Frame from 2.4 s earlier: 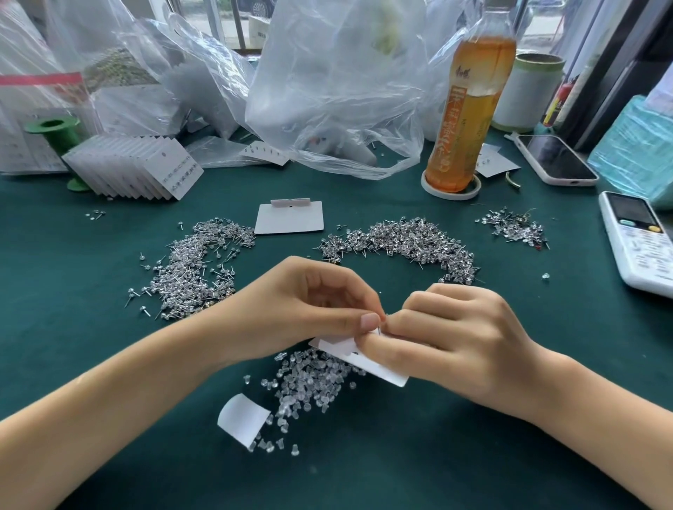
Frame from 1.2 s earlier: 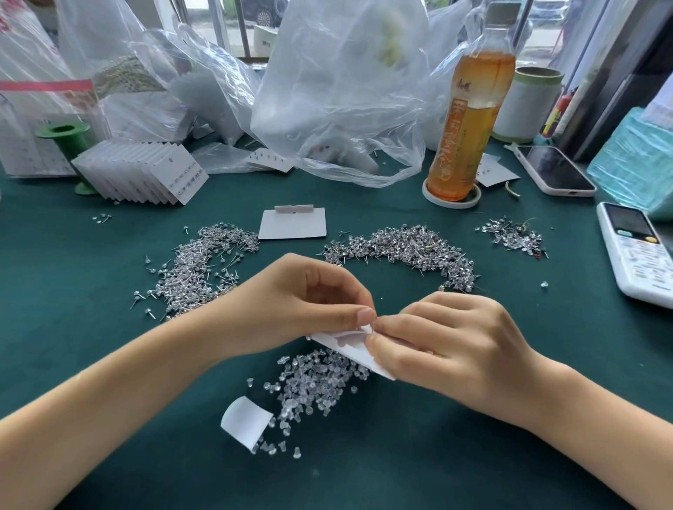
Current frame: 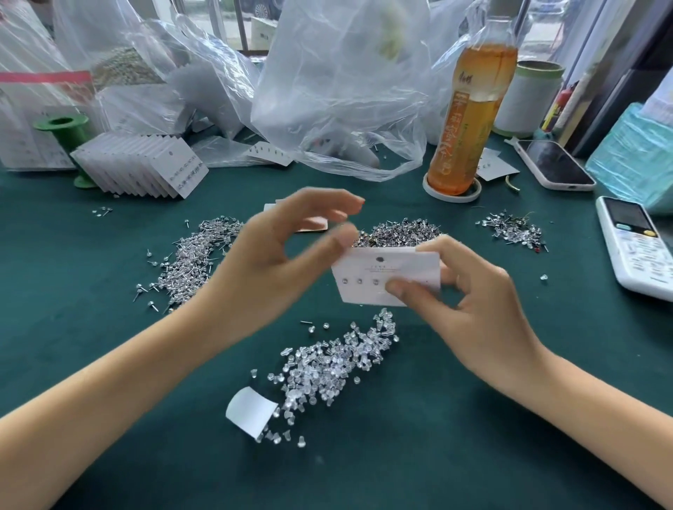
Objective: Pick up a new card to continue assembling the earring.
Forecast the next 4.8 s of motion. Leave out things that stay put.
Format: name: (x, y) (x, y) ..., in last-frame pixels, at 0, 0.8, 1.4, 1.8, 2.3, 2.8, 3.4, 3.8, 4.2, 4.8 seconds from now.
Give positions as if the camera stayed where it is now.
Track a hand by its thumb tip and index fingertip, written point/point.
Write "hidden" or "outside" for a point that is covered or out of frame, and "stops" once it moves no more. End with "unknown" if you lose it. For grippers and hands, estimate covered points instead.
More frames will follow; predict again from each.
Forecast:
white earring display card: (386, 277) (228, 237) (227, 241) (230, 242) (243, 257) (248, 263) (242, 257) (234, 248) stops
silver stud earring: hidden hidden hidden (241, 298) (266, 247) (272, 250) hidden hidden hidden hidden
left hand: (364, 235)/(364, 200) (238, 264)/(220, 208) (235, 267)/(215, 213) (237, 269)/(217, 214) (247, 286)/(241, 229) (252, 291)/(246, 235) (249, 282)/(240, 228) (244, 272)/(227, 220) stops
right hand: (384, 278)/(400, 270) (279, 284)/(276, 282) (239, 300)/(233, 302) (245, 303)/(241, 304) (270, 254)/(267, 254) (282, 255)/(280, 254) (249, 263)/(251, 261) (229, 301)/(239, 301) (240, 296)/(241, 302) (240, 312)/(245, 315)

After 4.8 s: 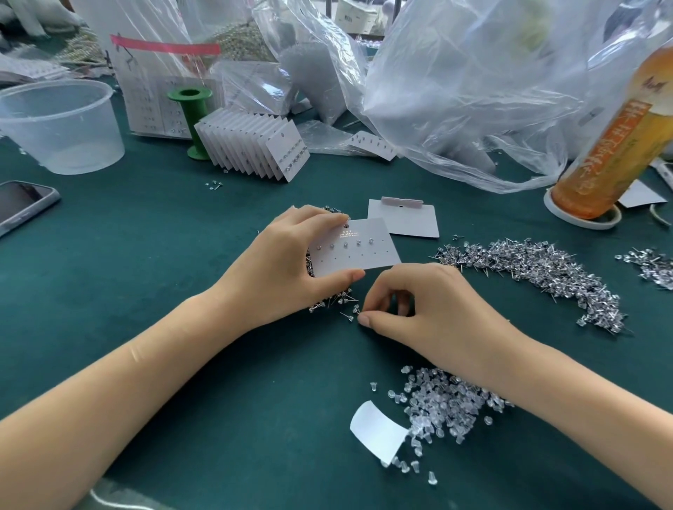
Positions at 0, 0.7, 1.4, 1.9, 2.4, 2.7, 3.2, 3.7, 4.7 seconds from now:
white earring display card: (353, 247) (354, 249) (368, 262) (368, 262) (369, 260) (369, 259) (374, 262) (443, 235) (535, 304)
silver stud earring: hidden (352, 306) (402, 251) (403, 252) (401, 253) hidden hidden hidden hidden
left hand: (363, 275)/(348, 219) (364, 279)/(350, 223) (373, 292)/(369, 233) (373, 289)/(367, 231) (373, 287)/(367, 230) (374, 288)/(368, 228) (379, 293)/(375, 229) (387, 281)/(375, 197) (472, 268)/(486, 260)
right hand: (359, 316)/(366, 321) (353, 310)/(352, 312) (410, 255)/(402, 255) (411, 257)/(404, 254) (405, 253)/(395, 247) (408, 230)/(410, 222) (394, 256)/(392, 264) (464, 236)/(467, 231) (575, 309)/(601, 325)

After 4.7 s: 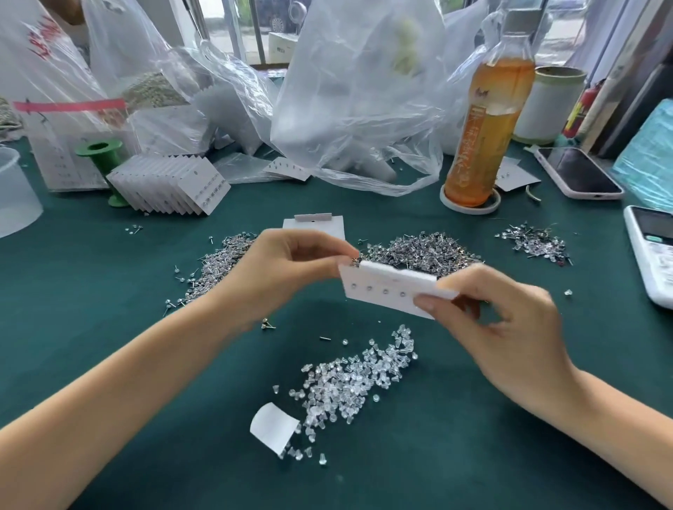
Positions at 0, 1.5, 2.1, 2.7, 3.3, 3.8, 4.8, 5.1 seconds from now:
white earring display card: (393, 289) (384, 339) (378, 343) (375, 349) (369, 348) (396, 295) (373, 281) (375, 284)
left hand: (349, 267)/(357, 258) (403, 319)/(411, 315) (400, 324)/(407, 310) (397, 334)/(404, 322) (396, 334)/(410, 313) (383, 297)/(397, 283) (361, 281)/(376, 275) (364, 286)/(378, 278)
right hand: (414, 287)/(434, 297) (412, 308)/(413, 327) (415, 316)/(412, 331) (417, 317)/(411, 335) (409, 314)/(412, 333) (419, 300)/(418, 286) (462, 287)/(466, 290) (461, 300)/(462, 297)

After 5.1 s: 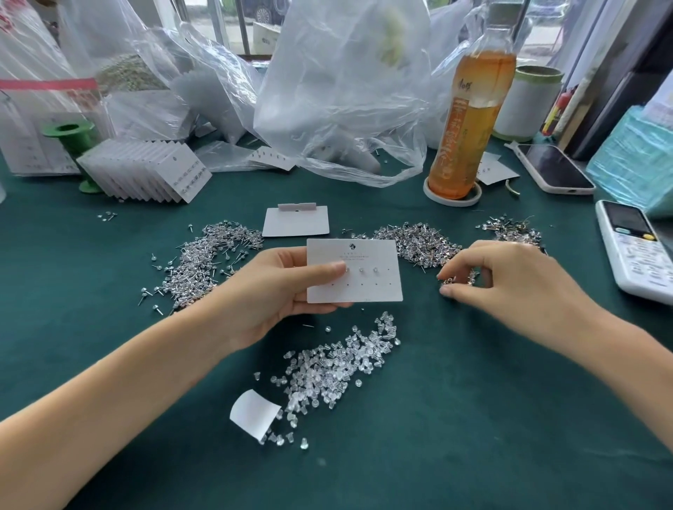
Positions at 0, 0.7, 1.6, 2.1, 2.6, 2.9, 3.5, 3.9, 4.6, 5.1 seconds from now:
white earring display card: (354, 270) (344, 259) (348, 265) (348, 263) (345, 266) (346, 267) (346, 268) (366, 280) stops
silver stud earring: hidden hidden hidden hidden hidden hidden (441, 275) (388, 278) (409, 271) (408, 273)
left hand: (343, 271)/(358, 264) (334, 257)/(348, 252) (338, 261)/(353, 256) (337, 261)/(351, 256) (339, 262)/(351, 257) (341, 263)/(352, 257) (340, 264)/(352, 259) (356, 270)/(372, 279) (350, 272)/(375, 276) (351, 273)/(374, 276)
right hand: (440, 287)/(440, 285) (435, 279)/(418, 270) (463, 249)/(468, 255) (457, 267)/(447, 262) (446, 279)/(441, 275) (447, 283)/(451, 283) (448, 280)/(450, 279) (396, 288)/(393, 281) (415, 280)/(411, 271) (414, 275)/(412, 271)

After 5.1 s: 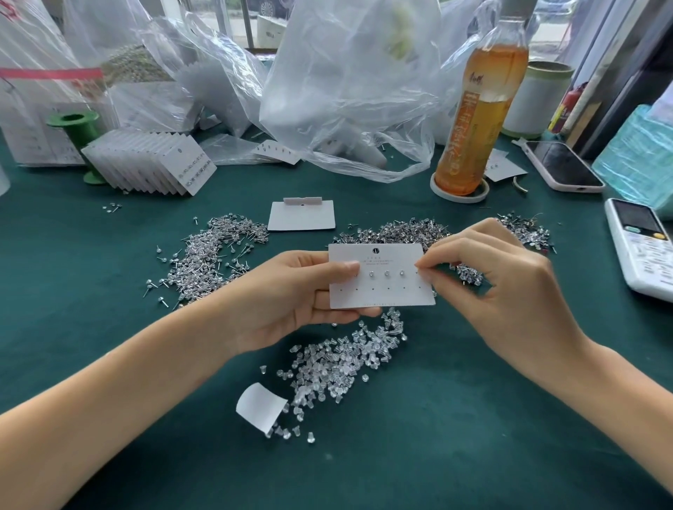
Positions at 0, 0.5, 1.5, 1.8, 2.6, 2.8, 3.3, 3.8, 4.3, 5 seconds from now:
white earring display card: (380, 276) (379, 274) (399, 249) (400, 247) (357, 317) (363, 323) (362, 327) (361, 333) (354, 334) (361, 321)
left hand: (360, 268)/(382, 271) (357, 267)/(380, 270) (364, 315)/(374, 313) (367, 324)/(377, 322) (380, 278)/(380, 277) (389, 297)/(390, 299) (388, 307)/(393, 311) (385, 318)/(389, 322) (383, 318)/(385, 314) (385, 300)/(389, 301)
right hand: (424, 271)/(421, 266) (423, 259)/(421, 238) (440, 258)/(441, 249) (441, 255)/(444, 245) (410, 297)/(400, 310) (403, 295)/(393, 309) (406, 301)/(393, 313) (395, 309)/(388, 326) (396, 308)/(385, 324) (393, 300)/(383, 309)

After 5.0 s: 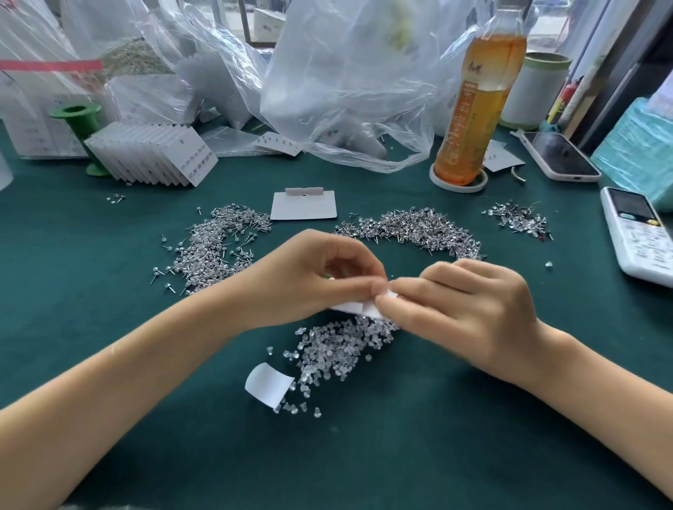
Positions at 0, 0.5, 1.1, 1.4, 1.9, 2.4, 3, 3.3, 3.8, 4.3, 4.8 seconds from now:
white earring display card: (363, 302) (336, 230) (235, 214) (235, 218) (241, 228) (269, 254) (265, 254) (267, 255) (260, 249) (248, 232) (237, 224)
silver stud earring: hidden hidden (246, 283) (246, 293) (261, 240) (238, 242) (239, 255) (239, 259) (236, 257) hidden hidden
left hand: (385, 281)/(389, 283) (338, 263)/(337, 188) (242, 242)/(225, 189) (243, 243)/(225, 185) (254, 252)/(239, 189) (284, 279)/(271, 196) (279, 280)/(271, 193) (283, 280)/(271, 193) (272, 276)/(266, 183) (263, 259)/(240, 168) (250, 245)/(221, 167)
right hand: (393, 281)/(383, 290) (371, 224)/(372, 215) (240, 291)/(252, 284) (250, 294)/(250, 297) (258, 250)/(249, 243) (241, 249)/(240, 245) (244, 263)/(245, 260) (243, 267)/(245, 263) (240, 263)/(230, 255) (260, 232)/(267, 244) (255, 284)/(254, 285)

